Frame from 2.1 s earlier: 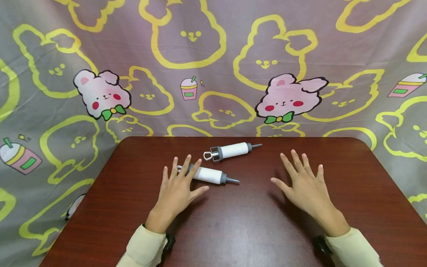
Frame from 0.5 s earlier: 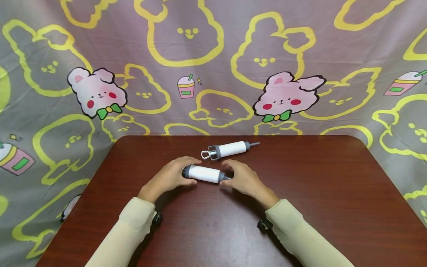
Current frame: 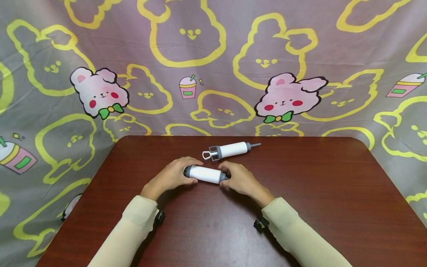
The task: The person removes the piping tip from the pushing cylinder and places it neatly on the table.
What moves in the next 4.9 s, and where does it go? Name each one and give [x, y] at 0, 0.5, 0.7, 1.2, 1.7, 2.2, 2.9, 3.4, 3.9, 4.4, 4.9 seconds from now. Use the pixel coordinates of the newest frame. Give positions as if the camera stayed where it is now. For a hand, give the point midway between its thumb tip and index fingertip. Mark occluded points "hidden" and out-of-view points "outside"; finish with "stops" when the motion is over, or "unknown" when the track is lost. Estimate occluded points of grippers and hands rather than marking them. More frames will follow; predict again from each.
white piping cylinder with plunger: [204, 174] [204, 174] [204, 174] [209, 173] [217, 170] [222, 168] stops
gray coupler ring: [222, 177] [222, 176] [223, 176] [228, 174] [237, 170] [243, 168] stops
thin gray piping tip: [228, 178] [228, 177] [228, 177] [234, 174] [245, 170] [252, 168] [255, 166] stops
left hand: [200, 173] [201, 174] [201, 174] [204, 173] [212, 171] [217, 169] stops
right hand: [219, 177] [219, 177] [220, 177] [225, 175] [235, 171] [241, 168] [243, 168] [243, 170] [243, 171] [243, 169] [244, 168]

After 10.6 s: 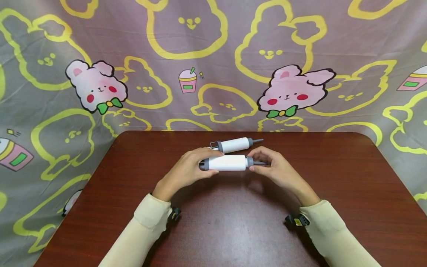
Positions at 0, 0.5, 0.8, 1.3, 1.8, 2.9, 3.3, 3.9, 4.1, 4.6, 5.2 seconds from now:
white piping cylinder with plunger: [225, 163] [226, 163] [226, 163] [227, 162] [228, 162] [214, 163] [206, 164] [202, 166] stops
left hand: [220, 164] [220, 164] [221, 164] [221, 164] [221, 165] [207, 165] [200, 166] [196, 167] stops

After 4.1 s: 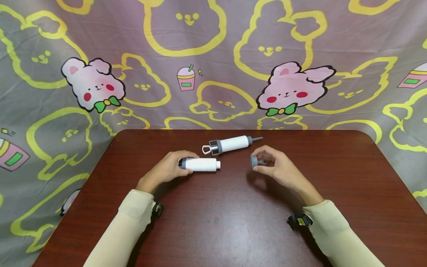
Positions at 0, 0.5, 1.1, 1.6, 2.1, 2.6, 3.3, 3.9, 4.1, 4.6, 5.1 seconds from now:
left hand: [195, 166] [194, 165] [193, 164] [193, 164] [196, 162] [211, 159] [232, 162] [242, 162] [244, 162] stops

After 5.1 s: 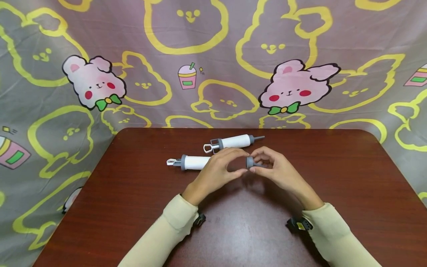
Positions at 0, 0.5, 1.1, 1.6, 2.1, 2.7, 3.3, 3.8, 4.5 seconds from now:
thin gray piping tip: [258, 164] [258, 165] [255, 164] [254, 165] [255, 165] [244, 165] stops

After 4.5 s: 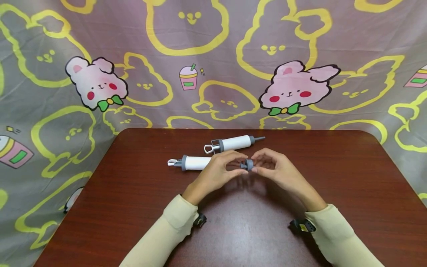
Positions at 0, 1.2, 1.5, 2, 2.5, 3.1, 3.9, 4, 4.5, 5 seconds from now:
gray coupler ring: [250, 165] [252, 163] [255, 162] [257, 162] [258, 161] [269, 163] [277, 164] stops
thin gray piping tip: [244, 165] [245, 165] [246, 165] [247, 164] [248, 164] [253, 162] [258, 166] [258, 167] stops
left hand: [247, 166] [249, 165] [249, 164] [248, 165] [250, 166] [253, 165] [256, 167] stops
right hand: [252, 165] [252, 164] [254, 164] [256, 163] [258, 163] [269, 164] [278, 164] stops

